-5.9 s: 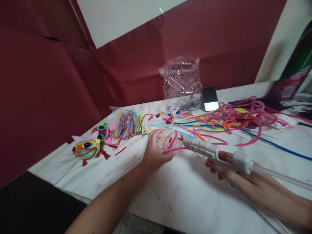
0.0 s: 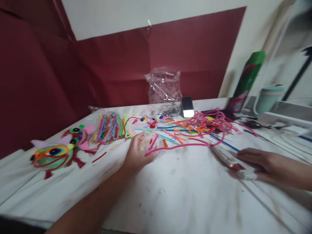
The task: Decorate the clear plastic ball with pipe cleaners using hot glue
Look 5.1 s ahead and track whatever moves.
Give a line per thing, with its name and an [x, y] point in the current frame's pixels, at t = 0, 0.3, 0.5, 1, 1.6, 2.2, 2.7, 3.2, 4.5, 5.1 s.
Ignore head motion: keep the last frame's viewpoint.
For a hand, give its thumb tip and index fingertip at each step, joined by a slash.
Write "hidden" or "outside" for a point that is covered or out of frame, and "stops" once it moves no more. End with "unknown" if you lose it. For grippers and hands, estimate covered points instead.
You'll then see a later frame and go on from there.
clear plastic ball: [149, 145] [152, 149] [153, 152] [155, 152] [157, 153] [156, 154] [157, 156] [158, 156] stops
pink pipe cleaner: [181, 146] [174, 151] [168, 158] [162, 155] [163, 154] [164, 154] [161, 157] [164, 155] [161, 150] [161, 149]
left hand: [162, 153]/[151, 133] [164, 157]/[154, 136] [164, 160]/[156, 137] [167, 164]/[160, 138] [168, 166]/[161, 139] [167, 160]/[161, 141] [157, 149]/[159, 140] [161, 158]/[160, 141] [151, 143]/[149, 139] [149, 150]/[152, 151]

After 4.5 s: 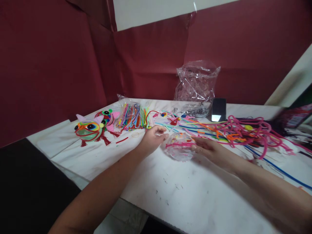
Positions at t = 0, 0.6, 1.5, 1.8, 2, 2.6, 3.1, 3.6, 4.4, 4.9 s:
left hand: [175, 135]/[173, 131] [171, 141]/[173, 143] [177, 143]/[175, 138] [181, 145]/[175, 139] [184, 147]/[176, 138] [187, 150]/[179, 134] [189, 151]/[181, 135] [194, 153]/[181, 136] [192, 153]/[181, 134] [194, 156]/[182, 135]
right hand: [197, 145]/[192, 146] [197, 146]/[194, 148] [196, 144]/[193, 147] [195, 146]/[190, 143] [195, 147]/[188, 143] [194, 152]/[191, 139] [199, 149]/[196, 152] [198, 149]/[197, 153] [200, 148]/[199, 152] [201, 147]/[199, 151]

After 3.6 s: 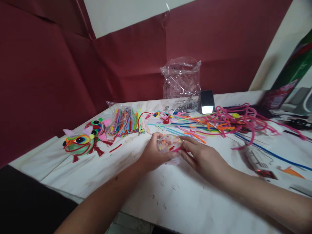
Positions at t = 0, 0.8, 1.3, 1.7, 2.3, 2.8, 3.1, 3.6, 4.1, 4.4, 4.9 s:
left hand: [184, 153]/[172, 137] [182, 153]/[171, 135] [184, 156]/[172, 136] [183, 154]/[172, 135] [183, 159]/[174, 135] [180, 158]/[174, 134] [179, 158]/[175, 135] [180, 158]/[176, 136] [179, 160]/[178, 137] [179, 159]/[178, 138] [177, 162]/[178, 140]

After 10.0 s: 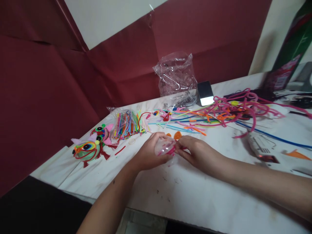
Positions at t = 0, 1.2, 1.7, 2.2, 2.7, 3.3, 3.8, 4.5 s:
right hand: [184, 148]/[188, 154] [186, 146]/[186, 149] [184, 147]/[186, 149] [185, 146]/[188, 148] [185, 146]/[186, 150] [186, 146]/[187, 150] [190, 138]/[190, 144] [185, 145]/[188, 150]

